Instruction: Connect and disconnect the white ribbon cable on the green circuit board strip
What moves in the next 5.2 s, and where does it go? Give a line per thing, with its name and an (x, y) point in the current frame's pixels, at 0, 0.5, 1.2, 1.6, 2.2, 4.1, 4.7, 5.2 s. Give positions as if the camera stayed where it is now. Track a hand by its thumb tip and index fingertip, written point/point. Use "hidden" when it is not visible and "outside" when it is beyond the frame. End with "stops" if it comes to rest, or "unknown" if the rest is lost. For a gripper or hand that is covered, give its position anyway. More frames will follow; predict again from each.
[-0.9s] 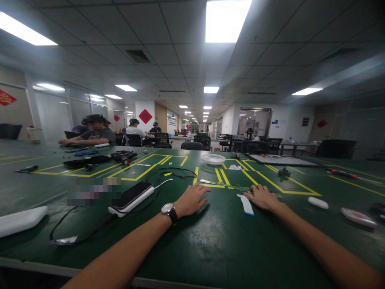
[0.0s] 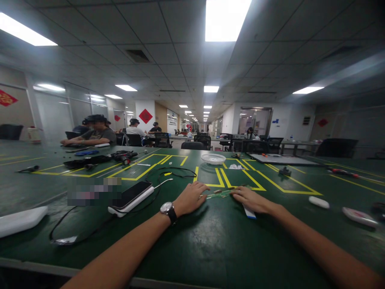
green circuit board strip: (218, 194) (196, 232) (198, 233) (200, 234) (198, 234) (226, 186) (226, 186) (204, 215)
white ribbon cable with blue tip: (248, 212) (248, 207) (242, 225) (242, 226) (243, 225) (250, 206) (250, 206) (256, 210)
left hand: (207, 196)/(211, 191) (212, 209)/(217, 203) (214, 208)/(217, 201) (215, 209)/(217, 201) (215, 209)/(218, 202) (210, 205)/(213, 192) (211, 202)/(213, 191) (210, 201)/(212, 194)
right hand: (234, 195)/(229, 195) (243, 192)/(245, 193) (224, 205)/(225, 206) (222, 205)/(224, 206) (221, 205)/(224, 207) (244, 193)/(246, 187) (244, 192)/(246, 187) (229, 204)/(221, 199)

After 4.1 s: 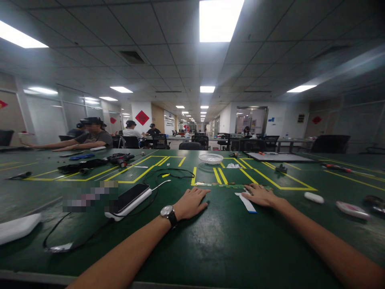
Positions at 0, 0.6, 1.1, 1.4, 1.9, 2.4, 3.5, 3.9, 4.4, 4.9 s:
green circuit board strip: (224, 185) (224, 185) (202, 215) (200, 229) (203, 233) stops
white ribbon cable with blue tip: (247, 203) (247, 203) (253, 208) (258, 211) (256, 212) (247, 219) (243, 221) stops
left hand: (208, 205)/(211, 192) (209, 202)/(211, 191) (208, 201)/(210, 194) (211, 209)/(218, 204) (213, 209)/(218, 203) stops
right hand: (242, 192)/(244, 186) (241, 190)/(244, 186) (227, 203)/(219, 199) (235, 196)/(232, 194) (237, 198)/(235, 196) (226, 203)/(225, 201) (224, 203)/(224, 201) (225, 203)/(224, 201) (224, 203)/(226, 204) (223, 203)/(226, 204)

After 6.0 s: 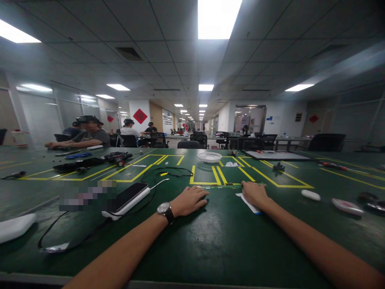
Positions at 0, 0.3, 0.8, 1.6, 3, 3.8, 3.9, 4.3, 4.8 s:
green circuit board strip: (221, 187) (222, 186) (221, 187) (207, 232) (206, 233) (204, 210) (215, 194) (223, 186) (223, 187)
white ribbon cable with blue tip: (250, 205) (250, 206) (250, 206) (251, 208) (244, 217) (244, 213) (248, 208) (253, 206) (253, 206)
left hand: (208, 202)/(211, 195) (208, 204)/(211, 196) (208, 202)/(211, 195) (211, 208)/(216, 202) (210, 209)/(216, 203) (209, 199)/(212, 195) stops
right hand: (245, 188)/(244, 188) (244, 188)/(243, 187) (239, 187)/(237, 185) (241, 193)/(243, 191) (224, 202)/(225, 202) (227, 195)/(222, 193) (234, 189)/(232, 189) (243, 186)/(245, 188) (242, 188)/(245, 190)

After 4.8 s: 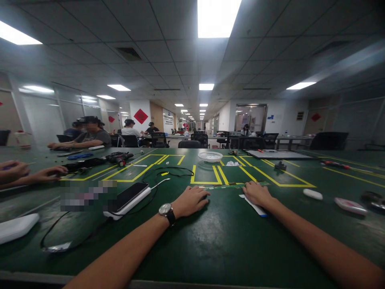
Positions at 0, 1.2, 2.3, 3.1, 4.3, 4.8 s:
green circuit board strip: (224, 186) (208, 232) (207, 232) (204, 226) (224, 187) (207, 208)
white ribbon cable with blue tip: (254, 206) (257, 210) (241, 216) (246, 212) stops
left hand: (208, 201)/(211, 196) (210, 207)/(217, 202) (209, 207)/(217, 202) (206, 198)/(212, 193) stops
right hand: (243, 187)/(245, 189) (243, 191)/(244, 192) (222, 201)/(225, 201) (223, 197)/(218, 196) (243, 187)/(245, 187) (227, 192)/(223, 193)

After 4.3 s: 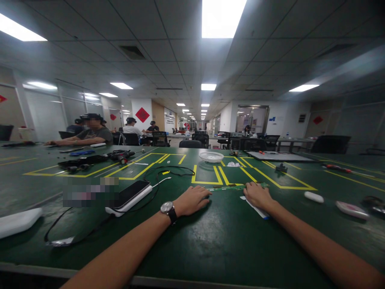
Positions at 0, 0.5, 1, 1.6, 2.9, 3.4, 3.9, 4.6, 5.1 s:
green circuit board strip: (225, 188) (208, 208) (205, 229) (207, 231) (206, 231) (220, 192) (222, 191) (205, 226) (207, 233)
white ribbon cable with blue tip: (256, 209) (256, 209) (257, 208) (243, 218) (249, 210) (249, 210) (249, 210) (249, 210) (258, 211)
right hand: (244, 188)/(246, 189) (228, 193)/(224, 194) (245, 192)/(246, 191) (227, 201)/(226, 200) (222, 200)/(215, 196) (243, 188)/(241, 187) (244, 191)/(241, 187) (225, 201)/(216, 196) (242, 195)/(239, 192)

